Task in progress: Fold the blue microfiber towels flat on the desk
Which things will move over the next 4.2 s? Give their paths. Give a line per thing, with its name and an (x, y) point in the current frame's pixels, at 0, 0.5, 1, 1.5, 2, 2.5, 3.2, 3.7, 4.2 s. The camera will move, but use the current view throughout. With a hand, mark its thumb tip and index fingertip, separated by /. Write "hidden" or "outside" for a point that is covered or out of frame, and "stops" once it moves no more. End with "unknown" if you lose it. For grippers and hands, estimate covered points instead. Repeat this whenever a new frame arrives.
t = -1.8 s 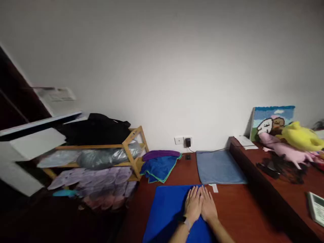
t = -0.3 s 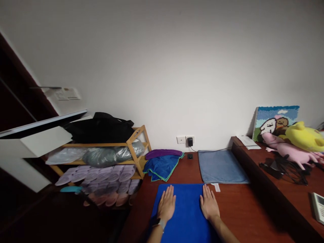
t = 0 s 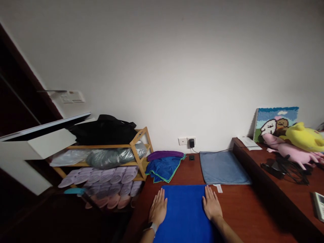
left hand: (165, 198)/(164, 189) (167, 197)/(166, 186) (195, 208)/(194, 195) (162, 209)/(161, 198) (203, 221)/(202, 204) (162, 226)/(161, 212) (192, 236)/(192, 217) (172, 236)/(173, 220) (155, 240)/(156, 223)
right hand: (203, 196)/(206, 187) (204, 204)/(206, 194) (205, 205)/(206, 194) (205, 204)/(207, 194) (205, 220)/(208, 206) (205, 218)/(209, 205) (206, 235)/(207, 219) stops

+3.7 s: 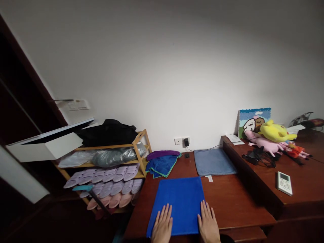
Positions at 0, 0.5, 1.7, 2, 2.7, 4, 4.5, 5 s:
left hand: (170, 218)/(171, 206) (156, 223)/(156, 210) (165, 205)/(161, 196) (165, 205)/(161, 196) (187, 196)/(185, 187) (193, 191)/(192, 182) (170, 192)/(165, 185) (189, 187)/(188, 178)
right hand: (198, 215)/(200, 203) (198, 216)/(200, 204) (196, 202)/(199, 193) (195, 194)/(198, 186) (196, 196)/(198, 188) (196, 190)/(198, 182) (194, 186)/(197, 178) (194, 186)/(196, 179)

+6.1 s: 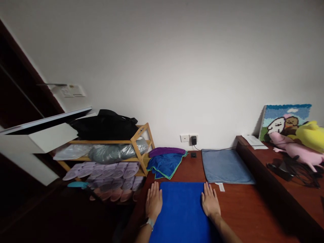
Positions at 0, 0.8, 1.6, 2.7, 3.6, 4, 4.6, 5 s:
left hand: (161, 191)/(158, 182) (157, 205)/(157, 194) (176, 210)/(173, 197) (185, 212)/(184, 197) (160, 215)/(157, 202) (162, 213)/(159, 200) (179, 219)/(175, 204) (161, 221)/(157, 206)
right hand: (202, 193)/(204, 184) (202, 194)/(205, 184) (203, 194)/(205, 184) (202, 205)/(205, 194) (202, 206)/(205, 195) (204, 219)/(207, 205) stops

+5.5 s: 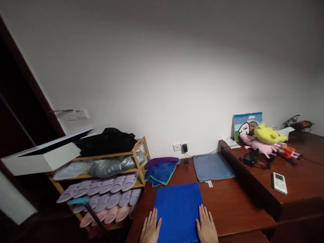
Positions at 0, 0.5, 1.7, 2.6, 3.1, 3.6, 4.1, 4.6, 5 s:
left hand: (160, 220)/(156, 209) (197, 220)/(196, 207) (196, 220)/(195, 206) (158, 235)/(154, 220) (198, 214)/(198, 201) (166, 214)/(163, 204) (165, 216)/(162, 205) (194, 205)/(194, 195) (165, 208)/(160, 199)
right hand: (196, 218)/(199, 207) (197, 219)/(198, 207) (197, 222)/(198, 210) (198, 218)/(200, 207) (197, 214)/(197, 202) (196, 212)/(199, 201) (194, 203)/(197, 194) stops

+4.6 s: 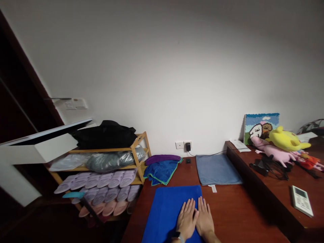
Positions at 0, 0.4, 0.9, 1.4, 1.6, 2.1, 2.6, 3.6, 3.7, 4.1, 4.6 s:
left hand: (196, 211)/(196, 199) (164, 210)/(160, 199) (165, 209)/(161, 197) (190, 206)/(188, 193) (166, 205)/(163, 194) (161, 208)/(158, 197) (195, 196)/(194, 186) (170, 195)/(168, 185) (183, 195)/(181, 184) (190, 192)/(187, 185) (160, 191)/(159, 186)
right hand: (196, 211)/(197, 200) (196, 208)/(199, 198) (197, 202)/(200, 193) (197, 202)/(199, 193) (197, 202)/(199, 193) (195, 193)/(198, 185) stops

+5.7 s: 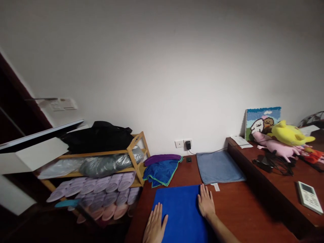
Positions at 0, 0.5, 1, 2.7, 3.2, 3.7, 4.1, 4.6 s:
left hand: (166, 216)/(162, 203) (168, 214)/(165, 200) (191, 217)/(187, 204) (159, 234)/(156, 219) (159, 233)/(156, 218) (184, 228)/(184, 213) (196, 230)/(198, 212) (181, 236)/(181, 220)
right hand: (199, 195)/(201, 185) (199, 210)/(199, 198) (199, 211)/(199, 199) unknown

